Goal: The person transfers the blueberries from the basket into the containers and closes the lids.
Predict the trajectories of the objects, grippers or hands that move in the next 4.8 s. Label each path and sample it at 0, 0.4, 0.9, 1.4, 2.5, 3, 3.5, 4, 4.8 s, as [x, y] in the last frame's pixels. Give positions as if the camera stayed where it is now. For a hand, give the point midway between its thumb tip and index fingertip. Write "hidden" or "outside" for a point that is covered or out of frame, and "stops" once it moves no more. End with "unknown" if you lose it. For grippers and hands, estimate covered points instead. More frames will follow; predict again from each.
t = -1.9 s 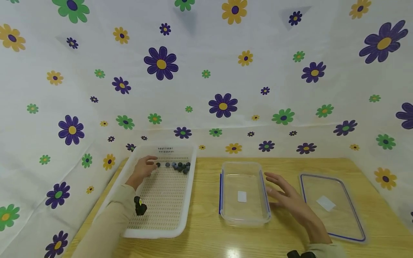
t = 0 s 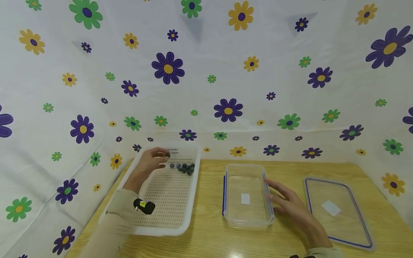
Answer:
dark blueberry: [168, 155] [179, 155] [202, 165] [224, 172] [245, 189] [255, 213] stops
left hand: [171, 154] [182, 155] [205, 165] [226, 172] [246, 188] [247, 188] [240, 174] [199, 145] [178, 153]

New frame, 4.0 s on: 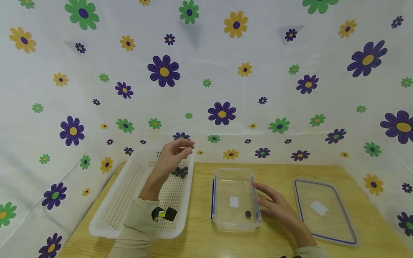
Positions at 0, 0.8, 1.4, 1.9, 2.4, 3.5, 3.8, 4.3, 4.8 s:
gray-blue blueberry: [165, 168] [165, 168] [165, 168] [164, 168] [171, 158] [210, 166] [222, 169] [231, 175] [234, 181]
left hand: [194, 147] [172, 156] [168, 168] [167, 167] [174, 158] [212, 168] [223, 171] [234, 178] [238, 183]

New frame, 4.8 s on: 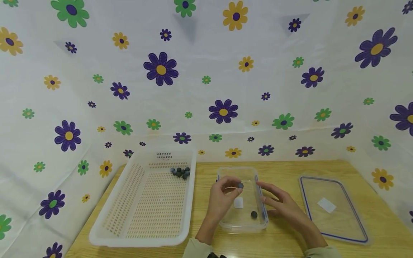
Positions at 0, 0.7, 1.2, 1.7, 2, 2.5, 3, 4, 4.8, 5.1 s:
gray-blue blueberry: [240, 186] [229, 226] stops
light blue blueberry: [173, 170] [173, 170] [173, 170] [173, 170] [173, 170] [173, 170] [173, 170] [172, 170] [181, 151] [193, 153]
left hand: [242, 183] [241, 183] [246, 187] [214, 162] [195, 148] [182, 150] [174, 161] [174, 169] [183, 151] [195, 152]

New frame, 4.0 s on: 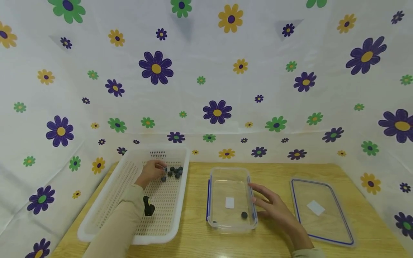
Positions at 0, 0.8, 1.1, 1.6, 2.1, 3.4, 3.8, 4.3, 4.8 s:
light blue blueberry: [165, 169] [174, 150] [186, 152] [210, 167] [227, 178] [231, 208] stops
left hand: [168, 168] [177, 151] [188, 152] [213, 167] [229, 178] [235, 185] [235, 184] [207, 163] [180, 150]

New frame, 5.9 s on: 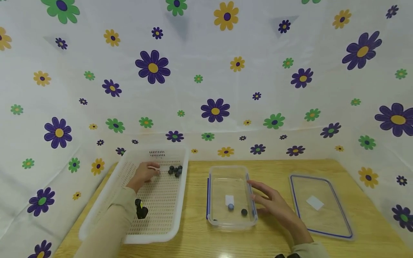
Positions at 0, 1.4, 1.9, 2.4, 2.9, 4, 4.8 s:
dark blue blueberry: [158, 172] [158, 156] [165, 151] [179, 156] [197, 161] [224, 176] [231, 187]
left hand: [162, 168] [162, 155] [168, 151] [183, 156] [201, 161] [228, 174] [230, 179]

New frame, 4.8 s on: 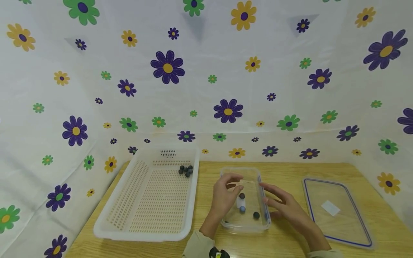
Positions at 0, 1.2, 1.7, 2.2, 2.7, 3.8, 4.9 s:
dark blueberry: [182, 168] [182, 168] [182, 168] [182, 168] [182, 168] [182, 164] [222, 165]
left hand: [242, 180] [211, 158] [191, 149] [180, 160] [181, 168] [183, 162] [222, 164]

